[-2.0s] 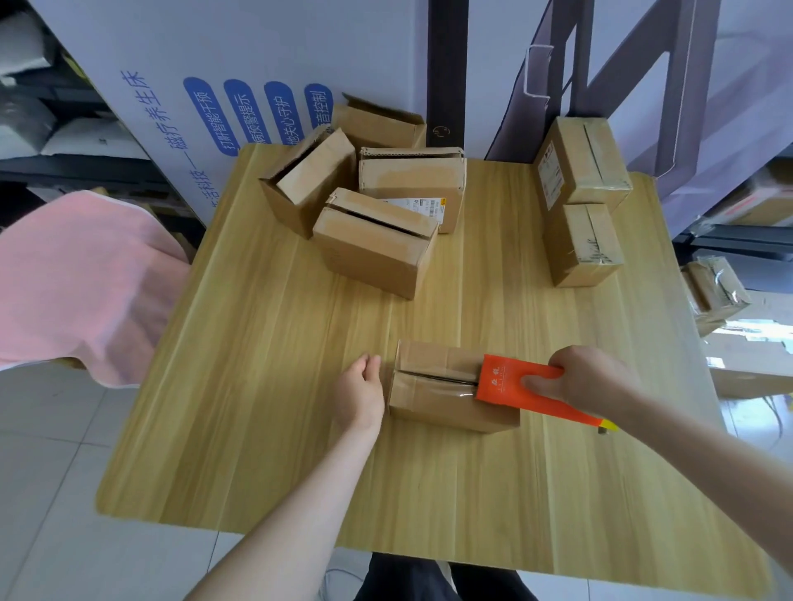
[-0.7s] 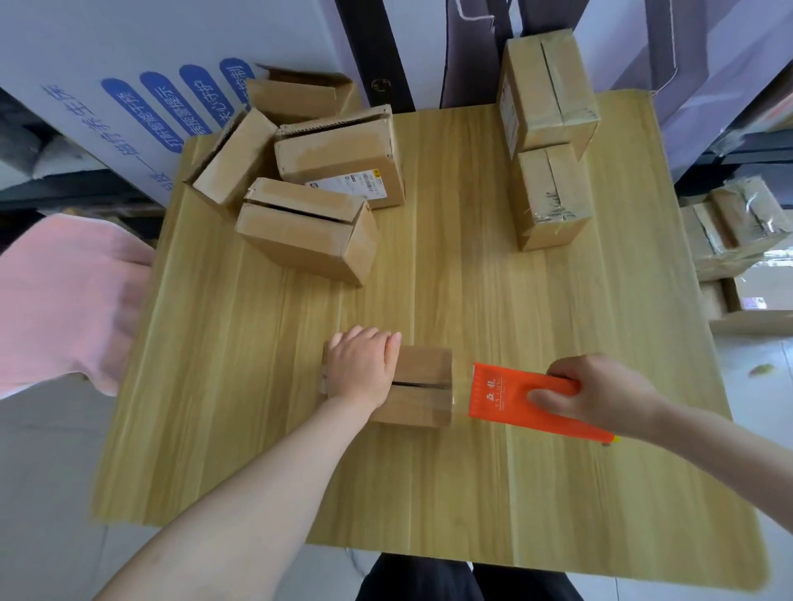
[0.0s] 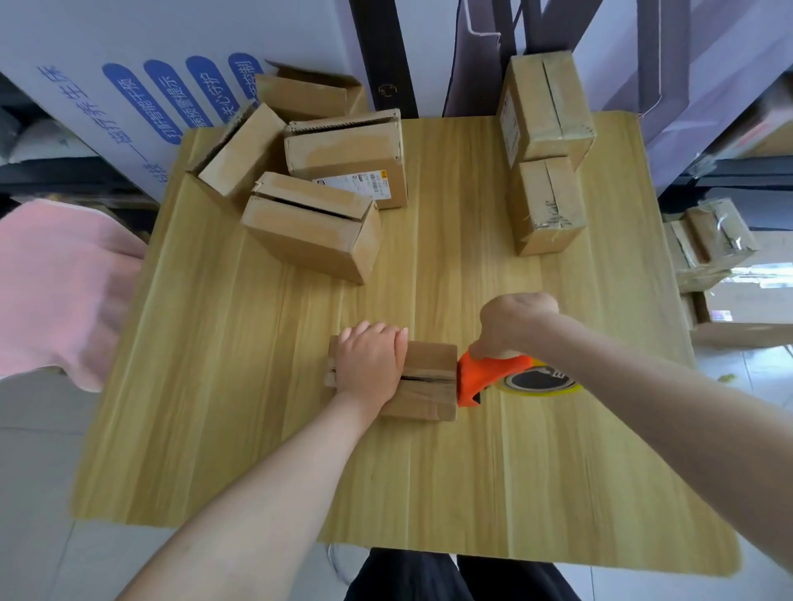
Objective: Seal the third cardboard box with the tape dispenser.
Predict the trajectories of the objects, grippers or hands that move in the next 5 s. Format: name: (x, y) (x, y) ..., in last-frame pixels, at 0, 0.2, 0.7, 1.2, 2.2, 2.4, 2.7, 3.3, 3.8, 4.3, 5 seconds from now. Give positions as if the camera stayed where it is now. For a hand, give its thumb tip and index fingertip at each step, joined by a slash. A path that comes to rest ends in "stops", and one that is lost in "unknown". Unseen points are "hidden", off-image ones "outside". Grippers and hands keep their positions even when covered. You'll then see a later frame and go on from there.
orange tape dispenser: (511, 372) (501, 387) (535, 369) (527, 373) (494, 357) (495, 361) (500, 352) (471, 366) (524, 364) (562, 393) (535, 366)
narrow cardboard box: (394, 379) (396, 379) (391, 386) (414, 427) stops
left hand: (398, 327)/(392, 355) (400, 325)/(394, 348) (375, 349)/(370, 356) (385, 282)/(412, 290) (388, 271)/(429, 289) (391, 266)/(437, 290) (396, 270)/(432, 281) (403, 274)/(400, 287) (332, 263)/(340, 255) (367, 317)/(369, 315) (377, 339)/(386, 342)
right hand: (477, 336)/(501, 343) (484, 366)/(493, 376) (551, 358)/(553, 394) (550, 364)/(540, 385) (514, 347)/(507, 363) (514, 353)/(505, 365) (518, 342)/(508, 357) (487, 364)/(499, 379) (534, 355)/(544, 374) (561, 372)/(590, 398) (524, 348)/(549, 363)

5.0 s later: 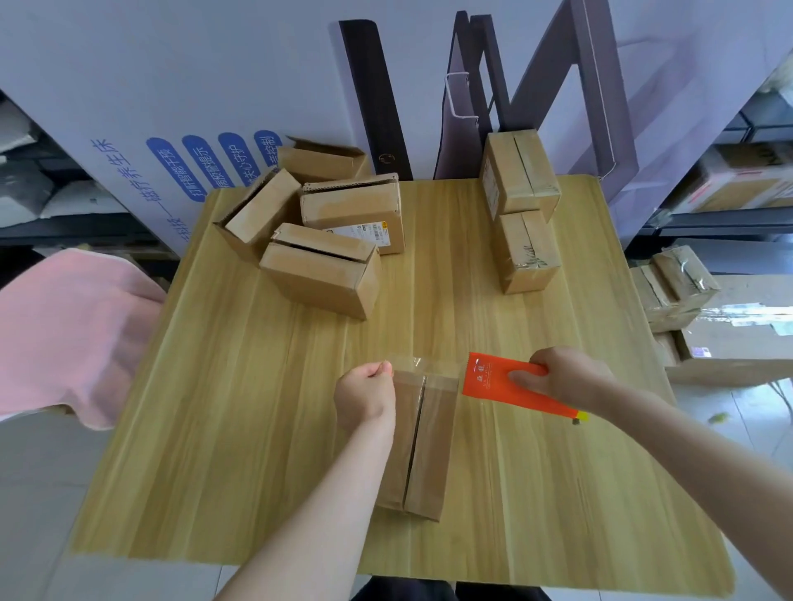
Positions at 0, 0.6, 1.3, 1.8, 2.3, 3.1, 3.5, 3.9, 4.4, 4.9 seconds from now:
orange tape dispenser: (520, 385) (517, 386) (508, 356) (501, 376) (502, 377) (502, 377) (495, 378) (485, 363) (546, 362) (513, 372)
narrow cardboard box: (414, 444) (428, 445) (460, 418) (463, 423) (461, 425) (459, 422) (454, 424) (448, 433) (449, 441) (442, 480)
left hand: (380, 365)/(388, 367) (402, 373)/(387, 366) (409, 375)/(409, 380) (436, 381)/(444, 352) (439, 376)/(448, 359) (416, 395)/(392, 378) (410, 386)/(400, 365) (399, 412)/(390, 400) (481, 420)/(459, 410) (439, 424)/(390, 403)
right hand: (509, 369)/(532, 383) (507, 370)/(531, 383) (513, 337)/(529, 369) (519, 349)/(510, 385) (520, 349)/(514, 386) (519, 352)/(511, 387) (511, 350)/(506, 386) (507, 339)/(496, 376) (578, 341)/(557, 378) (538, 351)/(520, 382)

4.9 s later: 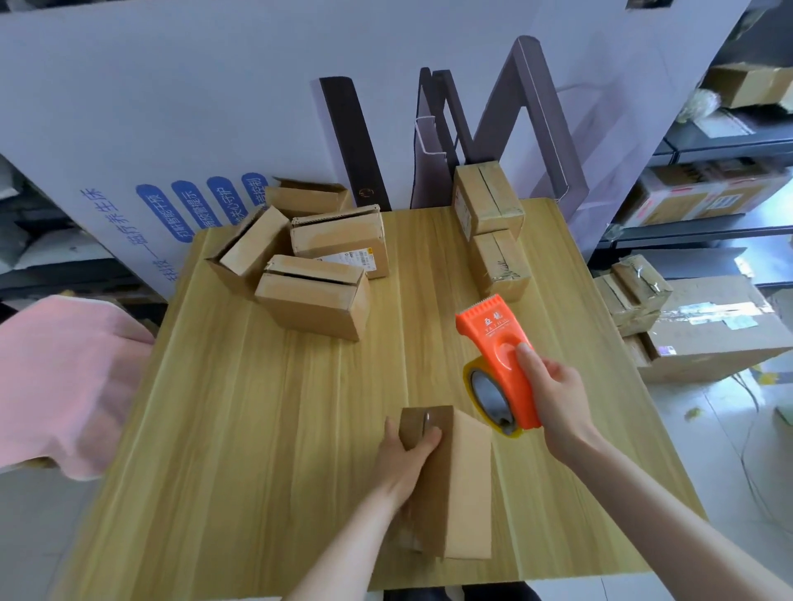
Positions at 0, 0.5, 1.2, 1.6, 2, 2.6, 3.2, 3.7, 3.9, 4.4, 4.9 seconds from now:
orange tape dispenser: (501, 364) (538, 388) (525, 379) (496, 366) (510, 366) (526, 367) (499, 371) (490, 371) (485, 381) stops
narrow cardboard box: (446, 481) (458, 446) (428, 434) (428, 434) (428, 434) (428, 434) (428, 434) (430, 430) (428, 430) (450, 426) (459, 429)
left hand: (438, 426)/(390, 415) (462, 404)/(419, 388) (447, 311)/(474, 342) (440, 318)/(442, 322) (376, 310)/(384, 301) (390, 358)/(390, 362) (385, 368)/(359, 372) (406, 386)/(387, 373) (404, 385)/(386, 372) (412, 391)/(386, 378) (442, 378)/(440, 358)
right hand: (520, 343)/(508, 373) (556, 368)/(540, 395) (536, 367)/(531, 381) (503, 357)/(508, 376) (514, 352)/(528, 371) (512, 351)/(540, 360) (486, 355)/(517, 363) (478, 353)/(495, 359) (478, 364)/(497, 374) (501, 361)/(494, 397) (508, 360)/(496, 392)

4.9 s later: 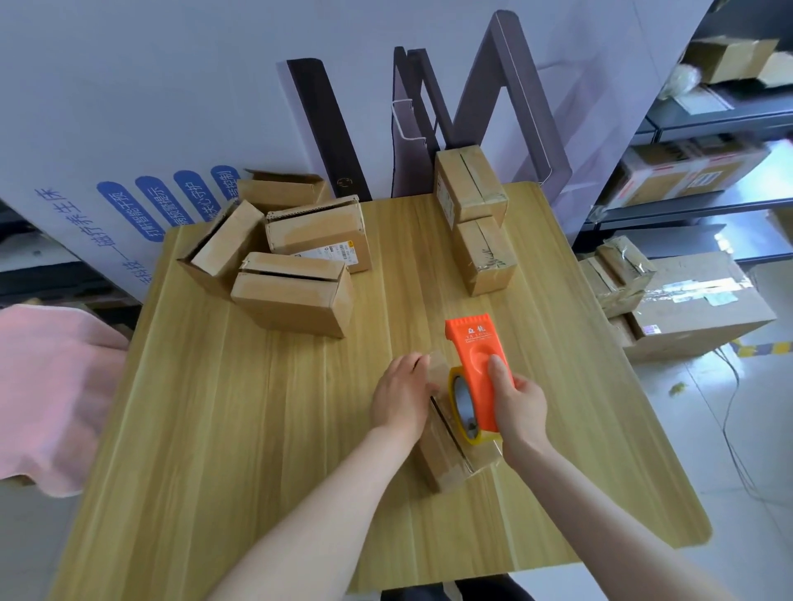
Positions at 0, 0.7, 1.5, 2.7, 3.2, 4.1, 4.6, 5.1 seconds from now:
orange tape dispenser: (478, 377) (475, 378) (472, 378) (520, 353) (549, 277) (527, 259) (525, 261) (543, 268)
narrow cardboard box: (449, 425) (443, 425) (441, 423) (417, 304) (428, 239) (426, 197) stops
small cardboard box with black scribble: (483, 254) (483, 254) (483, 254) (483, 254) (483, 254) (483, 254) (483, 254) (466, 254)
left hand: (429, 374)/(426, 353) (436, 379)/(433, 345) (392, 389)/(396, 372) (418, 331)/(408, 337) (434, 257)/(423, 265) (436, 240)/(424, 245) (473, 254)/(468, 261) (444, 259)/(432, 233)
right hand: (496, 354)/(484, 388) (489, 358)/(480, 391) (491, 357)/(482, 391) (544, 339)/(523, 365) (567, 264)/(557, 288) (541, 245)/(529, 266) (539, 248)/(529, 266) (557, 254)/(544, 275)

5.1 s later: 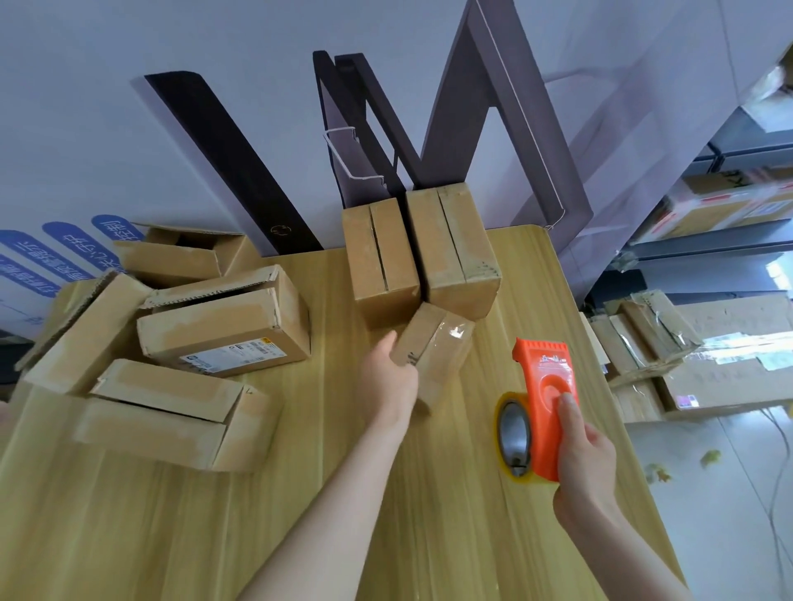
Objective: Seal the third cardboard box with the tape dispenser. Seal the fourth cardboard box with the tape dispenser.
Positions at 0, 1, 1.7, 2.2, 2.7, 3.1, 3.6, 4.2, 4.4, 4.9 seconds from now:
orange tape dispenser: (541, 410) (539, 416) (346, 445) (335, 560) outside outside outside outside outside outside
wide cardboard box: (178, 415) (178, 415) (183, 415) (248, 569) outside stops
small cardboard box with black scribble: (432, 352) (440, 334) stops
left hand: (396, 368)/(383, 325) (403, 331)/(372, 326) (200, 387)/(205, 357) (273, 543)/(279, 528) (98, 491)/(188, 547) outside outside (9, 543)/(1, 582) (14, 541)/(12, 569) outside
right hand: (564, 391)/(542, 422) (562, 395)/(545, 431) (364, 419)/(351, 457) (369, 533)/(343, 590) outside outside outside outside outside outside

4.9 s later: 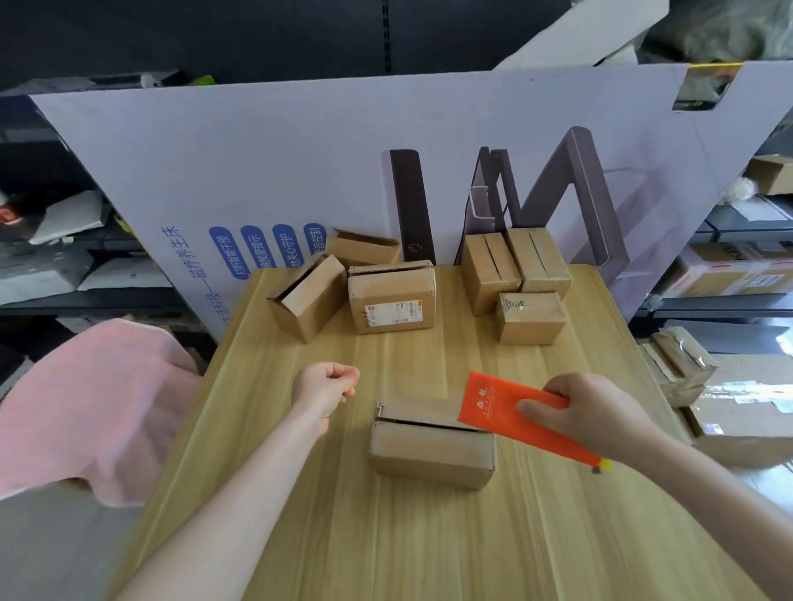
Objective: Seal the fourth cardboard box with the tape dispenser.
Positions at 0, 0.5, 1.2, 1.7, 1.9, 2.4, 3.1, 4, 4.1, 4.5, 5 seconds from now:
orange tape dispenser: (530, 419) (496, 426) (484, 425) (482, 426) (483, 427) (501, 430) (539, 439) (538, 428) (535, 423) (526, 408) (510, 410)
wide cardboard box: (432, 441) (432, 441) (432, 441) (434, 442) (432, 440) (432, 439) (433, 437) (415, 443) (415, 473) (416, 492) (416, 492)
left hand: (354, 376)/(355, 379) (347, 405)/(348, 410) (369, 424)/(372, 432) (403, 390)/(410, 380) (428, 394)/(427, 412) (430, 394)/(422, 414) (430, 396)/(423, 414) (416, 422)/(393, 419) (413, 442)/(392, 443) (442, 348)/(468, 368) (468, 359)/(465, 366)
right hand: (516, 398)/(541, 413) (470, 402)/(503, 410) (463, 406)/(493, 409) (463, 406)/(490, 409) (466, 407)/(494, 412) (489, 412)/(515, 425) (524, 423)/(550, 428) (546, 412)/(557, 443) (546, 407)/(545, 433) (536, 395)/(529, 413) (520, 398)/(523, 419)

